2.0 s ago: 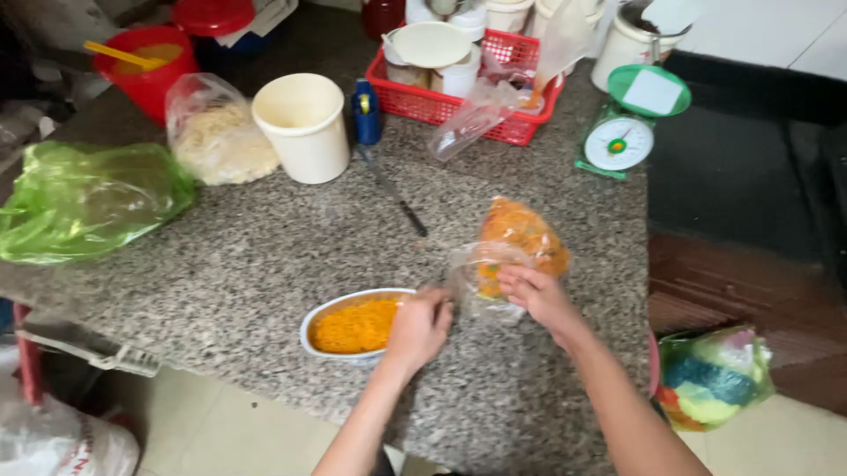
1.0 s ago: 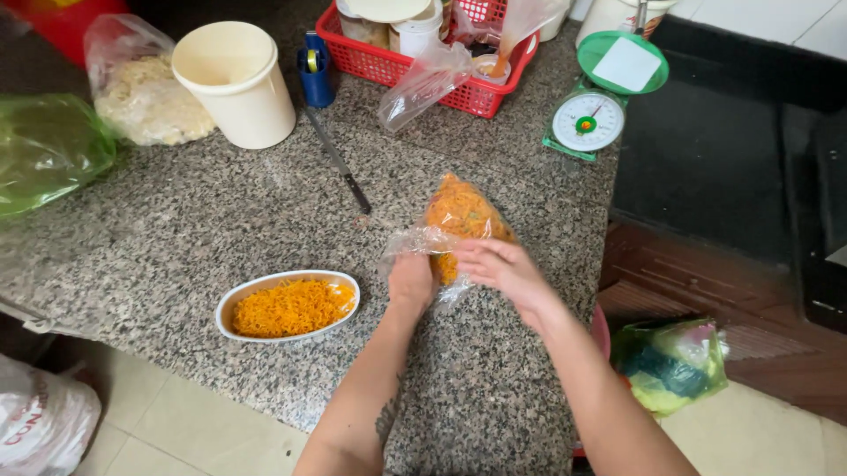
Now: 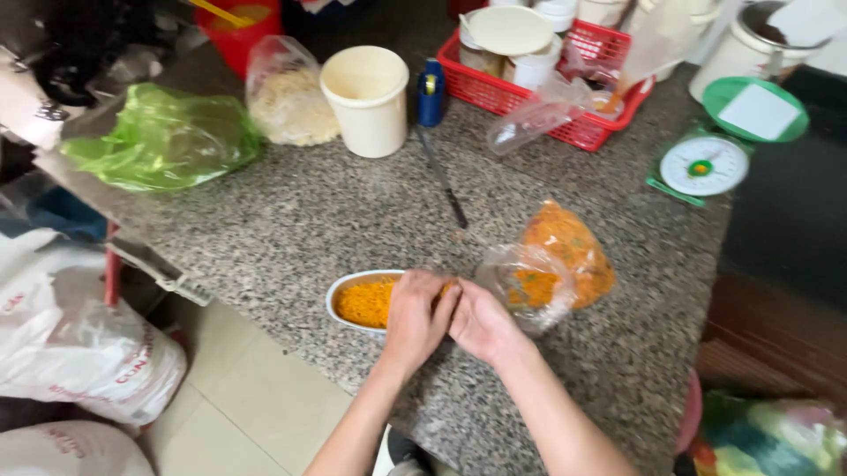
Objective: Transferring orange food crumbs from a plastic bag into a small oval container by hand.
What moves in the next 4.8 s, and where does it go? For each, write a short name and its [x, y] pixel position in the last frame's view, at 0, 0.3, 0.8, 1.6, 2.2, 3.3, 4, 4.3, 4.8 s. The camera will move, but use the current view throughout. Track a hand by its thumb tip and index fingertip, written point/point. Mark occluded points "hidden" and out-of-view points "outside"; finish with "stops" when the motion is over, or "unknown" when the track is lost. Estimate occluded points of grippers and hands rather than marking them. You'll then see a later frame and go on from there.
handful of orange food shreds: [449, 287] [421, 299] [416, 294] [398, 295] [401, 288] [402, 293] [399, 288] [413, 294] [412, 289]
left hand: [457, 290]/[457, 286] [421, 305]/[423, 289] [381, 288]/[387, 295] [390, 297]/[395, 303] [399, 301]/[394, 301] [393, 293]/[399, 295] [391, 302]/[398, 285] [393, 301]/[397, 299] [408, 297]/[408, 293]
right hand: [462, 280]/[445, 279] [430, 284]/[416, 282] [418, 286]/[412, 289] [404, 293]/[406, 281] [411, 282]/[408, 279] [412, 288]/[405, 293] [409, 297]/[408, 292] [418, 271]/[410, 289] [416, 271]/[407, 274]

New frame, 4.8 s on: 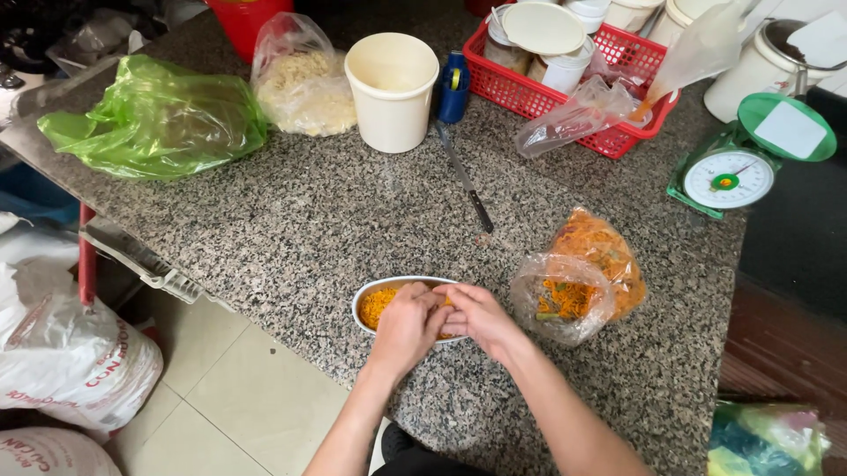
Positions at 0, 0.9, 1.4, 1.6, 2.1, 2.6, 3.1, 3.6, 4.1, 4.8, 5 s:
left hand: [445, 312]/[443, 308] [439, 308]/[440, 305] [414, 307]/[416, 311] [425, 309]/[426, 300] [434, 311]/[432, 314] [418, 311]/[419, 308] [432, 303]/[432, 304] [424, 310]/[426, 309] [437, 310]/[437, 306] [436, 312]/[435, 313] [423, 306]/[424, 303]
right hand: [452, 284]/[439, 285] [450, 292]/[444, 287] [453, 297]/[445, 291] [449, 298]/[441, 293] [445, 300]/[439, 298] [461, 297]/[449, 285] [442, 308]/[436, 304] [453, 300]/[448, 300] [445, 309]/[439, 303] [447, 310]/[440, 305] [456, 301]/[449, 296]

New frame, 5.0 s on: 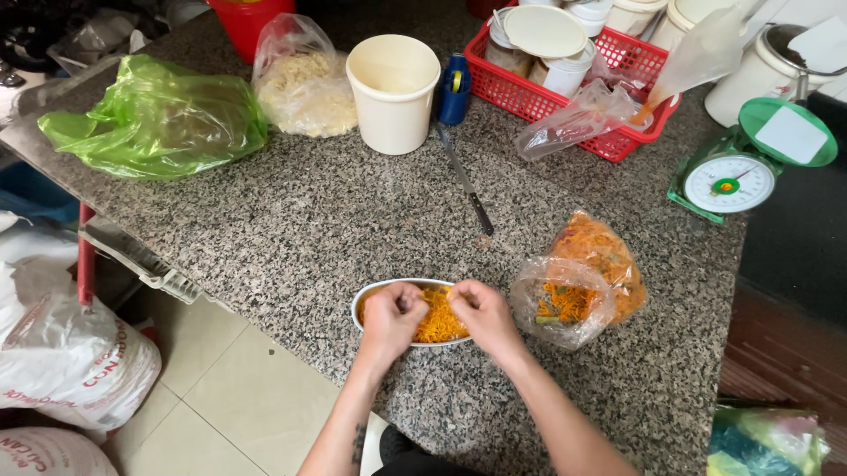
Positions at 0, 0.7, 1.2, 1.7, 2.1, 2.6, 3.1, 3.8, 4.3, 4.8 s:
handful of orange food shreds: [451, 294] [437, 299] [466, 294] [440, 306] [457, 298] [437, 308] [437, 310] [450, 313] [442, 311] [446, 305]
left hand: [421, 307]/[422, 304] [431, 310]/[433, 308] [409, 302]/[413, 300] [437, 312]/[439, 310] [410, 299]/[412, 300] [422, 313]/[421, 306] [406, 305]/[403, 309] [446, 324]/[446, 306] [432, 309]/[433, 309] [436, 309]/[436, 306]
right hand: [454, 302]/[448, 297] [443, 305]/[439, 300] [469, 293]/[463, 293] [447, 306]/[441, 309] [462, 298]/[456, 303] [441, 313]/[436, 312] [440, 310]/[434, 314] [455, 291]/[442, 288] [443, 300]/[436, 296] [456, 293]/[448, 290]

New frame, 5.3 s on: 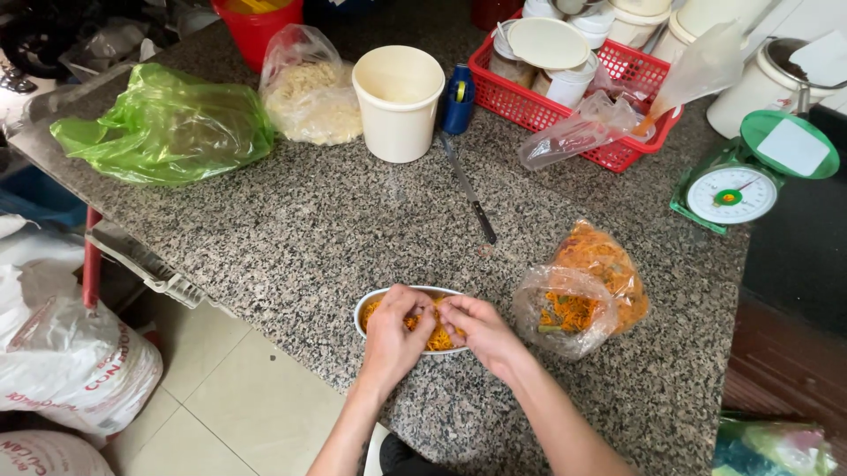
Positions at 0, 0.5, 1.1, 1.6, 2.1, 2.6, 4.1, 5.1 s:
handful of orange food shreds: [438, 308] [438, 309] [440, 306] [448, 307] [442, 310] [441, 308] [446, 322] [452, 326]
left hand: [431, 313]/[431, 311] [431, 314]/[432, 312] [432, 316]/[438, 312] [418, 318]/[419, 315] [434, 324]/[435, 324] [427, 318]/[431, 318] [431, 312]/[434, 316] [446, 318]/[447, 316]
right hand: [445, 307]/[438, 307] [445, 311]/[437, 315] [444, 312]/[438, 317] [447, 313]/[443, 312] [445, 316]/[444, 310] [445, 313]/[442, 312] [447, 312]/[437, 315] [458, 292]/[434, 291]

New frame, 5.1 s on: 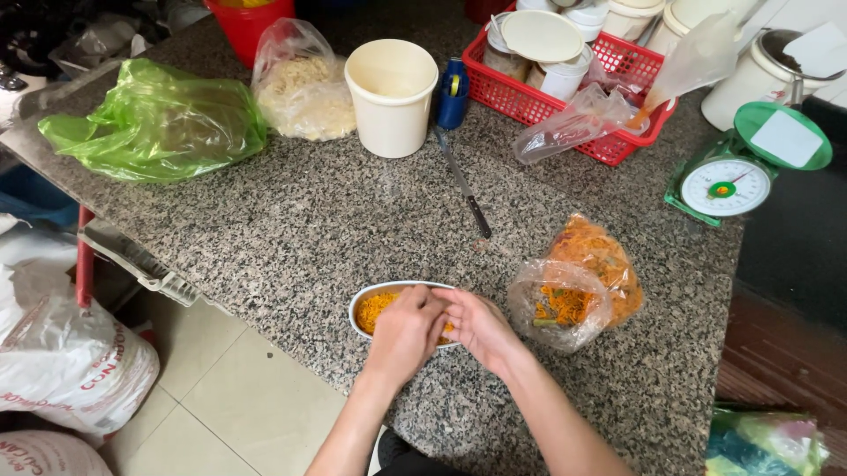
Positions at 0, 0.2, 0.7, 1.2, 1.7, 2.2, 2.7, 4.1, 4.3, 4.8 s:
handful of orange food shreds: [447, 321] [450, 323] [446, 310] [435, 314] [441, 294] [442, 295] [443, 294] [438, 299] [438, 303] [447, 297]
left hand: [440, 313]/[442, 312] [442, 308]/[442, 311] [422, 303]/[423, 302] [432, 303]/[431, 305] [435, 310]/[436, 305] [437, 313]/[437, 313] [435, 311]/[435, 303] [433, 313]/[433, 312] [434, 316]/[433, 316] [425, 308]/[425, 308]
right hand: [453, 287]/[429, 287] [456, 287]/[431, 286] [450, 306]/[445, 294] [437, 308]/[434, 303] [444, 299]/[441, 294] [446, 302]/[441, 294] [446, 298]/[443, 295] [441, 302]/[440, 293] [443, 306]/[437, 302] [451, 296]/[441, 299]

